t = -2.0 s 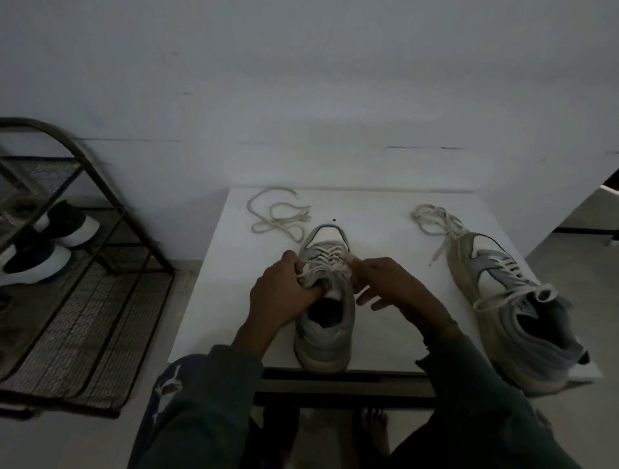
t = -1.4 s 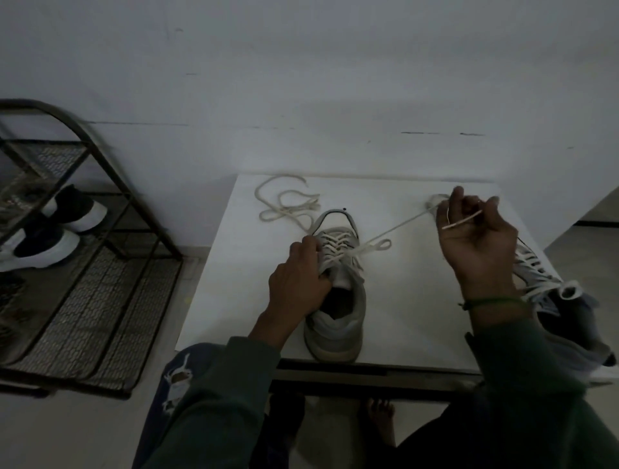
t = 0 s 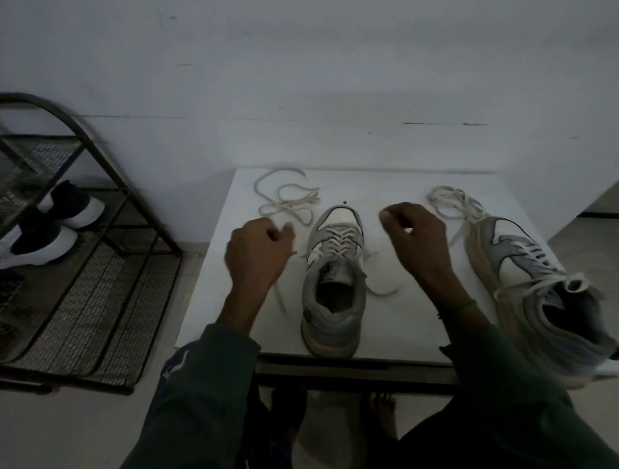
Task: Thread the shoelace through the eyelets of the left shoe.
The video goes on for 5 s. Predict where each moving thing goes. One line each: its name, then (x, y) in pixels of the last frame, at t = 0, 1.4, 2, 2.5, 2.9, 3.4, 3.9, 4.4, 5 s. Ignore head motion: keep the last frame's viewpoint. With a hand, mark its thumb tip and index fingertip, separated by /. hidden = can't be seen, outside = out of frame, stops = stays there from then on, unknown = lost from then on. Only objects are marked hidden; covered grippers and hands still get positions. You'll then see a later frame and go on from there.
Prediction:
off-white shoelace: (338, 246) (339, 241) (333, 242) (337, 237) (318, 244) (329, 237) (333, 235) (340, 241) (343, 241)
left hand: (288, 225)/(279, 244) (341, 250)/(343, 236) (290, 223)/(304, 227) (338, 261)/(337, 254) (232, 229)/(242, 222) (335, 255)/(314, 260) (328, 245)/(315, 259) (325, 247)/(312, 262) (326, 246)/(311, 253)
right hand: (382, 212)/(384, 213) (347, 250)/(343, 250) (353, 268)/(366, 247) (351, 265)/(365, 248) (353, 264)/(368, 246) (339, 259)/(343, 251) (345, 237)/(345, 223) (418, 207)/(409, 216) (414, 197)/(408, 212)

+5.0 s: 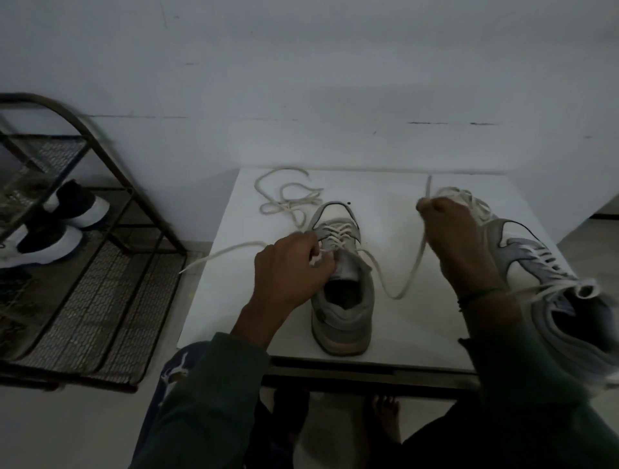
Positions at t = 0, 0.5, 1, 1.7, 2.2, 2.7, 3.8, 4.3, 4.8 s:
off-white shoelace: (345, 243) (346, 239) (341, 234) (326, 238) (330, 239) (331, 244) (353, 235) (339, 236) (354, 236)
left hand: (328, 248)/(313, 255) (334, 246)/(335, 246) (346, 255)/(344, 245) (298, 217)/(287, 204) (302, 232)/(305, 227) (259, 221)/(266, 228) (332, 247)/(319, 262) (335, 248)/(320, 263) (357, 260)/(349, 238)
right hand: (419, 198)/(412, 214) (351, 263)/(362, 250) (354, 253)/(369, 257) (354, 258)/(370, 259) (355, 256)/(373, 260) (366, 258)/(382, 258) (406, 209)/(397, 200) (352, 236)/(346, 238) (370, 241)/(381, 237)

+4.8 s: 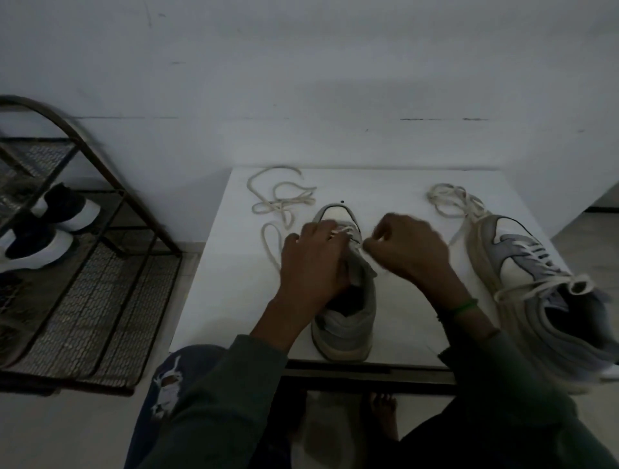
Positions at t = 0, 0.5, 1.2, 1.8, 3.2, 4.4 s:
off-white shoelace: (346, 235) (329, 235) (328, 239) (336, 243) (327, 239) (354, 245)
left hand: (350, 260)/(342, 237) (290, 229)/(295, 231) (276, 217)/(286, 221) (338, 253)/(337, 249) (327, 248)/(316, 262) (338, 246)/(327, 247)
right hand: (362, 240)/(374, 236) (359, 261)/(370, 258) (364, 260)/(375, 258) (354, 264)/(365, 261) (338, 250)/(341, 239) (395, 213)/(420, 216)

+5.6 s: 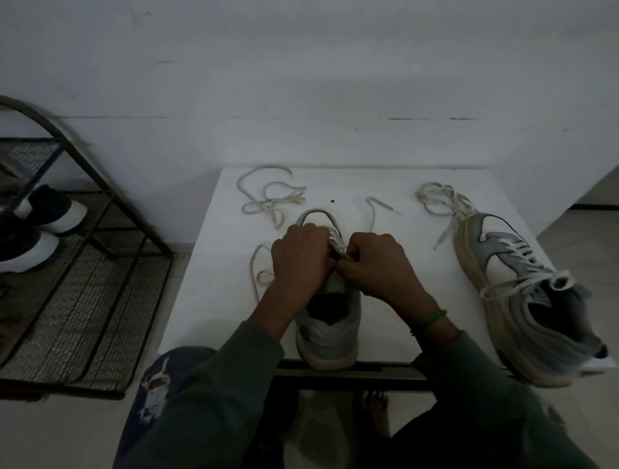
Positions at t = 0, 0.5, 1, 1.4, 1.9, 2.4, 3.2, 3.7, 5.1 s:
grey and white sneaker: (326, 289) (333, 290) (330, 290) (338, 287) (340, 288) (336, 289) (336, 286) (334, 286) (340, 294)
off-white shoelace: (335, 242) (326, 240) (332, 240) (301, 245) (319, 241) (329, 237) (316, 236) (341, 236) (334, 243)
left hand: (324, 243)/(320, 241) (304, 225)/(299, 209) (321, 238)/(317, 237) (198, 230)/(209, 222) (333, 246)/(317, 257) (320, 244)/(305, 261) (316, 242)/(303, 260) (308, 246)/(295, 262) (331, 240)/(329, 235)
right hand: (338, 255)/(353, 259) (348, 254)/(366, 260) (346, 256)/(363, 263) (360, 253)/(376, 258) (329, 241)/(332, 236) (336, 231)/(337, 225) (327, 243)/(324, 242) (475, 195)/(470, 200) (353, 255)/(362, 256)

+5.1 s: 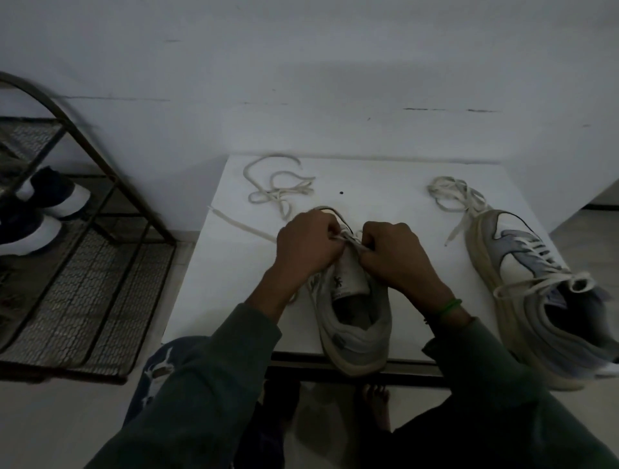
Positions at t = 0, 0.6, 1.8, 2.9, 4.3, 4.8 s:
off-white shoelace: (344, 236) (329, 237) (339, 235) (340, 234) (382, 230) (356, 233)
left hand: (341, 233)/(339, 228) (312, 210)/(298, 191) (338, 230)/(330, 231) (350, 259)/(344, 220) (341, 256)/(336, 232) (344, 250)/(337, 232)
right hand: (364, 249)/(374, 251) (356, 249)/(369, 253) (359, 247)/(372, 252) (342, 234)/(340, 229) (465, 160)/(443, 168) (342, 235)/(372, 232)

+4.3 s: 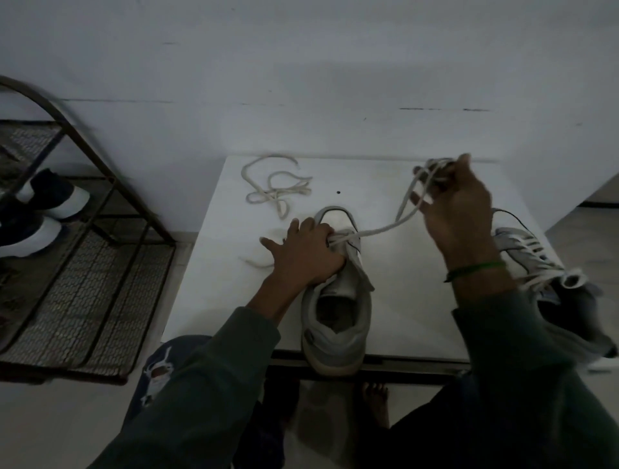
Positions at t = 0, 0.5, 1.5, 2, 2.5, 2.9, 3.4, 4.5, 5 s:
off-white shoelace: (377, 228) (353, 232) (353, 242) (337, 233) (358, 240) (403, 252) (357, 243) (368, 250) (379, 256)
left hand: (337, 255)/(333, 231) (340, 249)/(334, 231) (332, 242)/(305, 236) (316, 236)/(302, 252) (303, 236)/(294, 242) (315, 235)/(307, 241) (313, 236)/(306, 244) (304, 241)/(298, 256) (303, 242)/(295, 252)
right hand: (459, 159)/(437, 167) (338, 234)/(368, 230) (353, 214)/(357, 204) (334, 228)/(329, 227) (361, 238)/(343, 218) (322, 233)/(326, 229) (353, 208)/(342, 200) (351, 228)/(358, 233) (375, 219)/(383, 232)

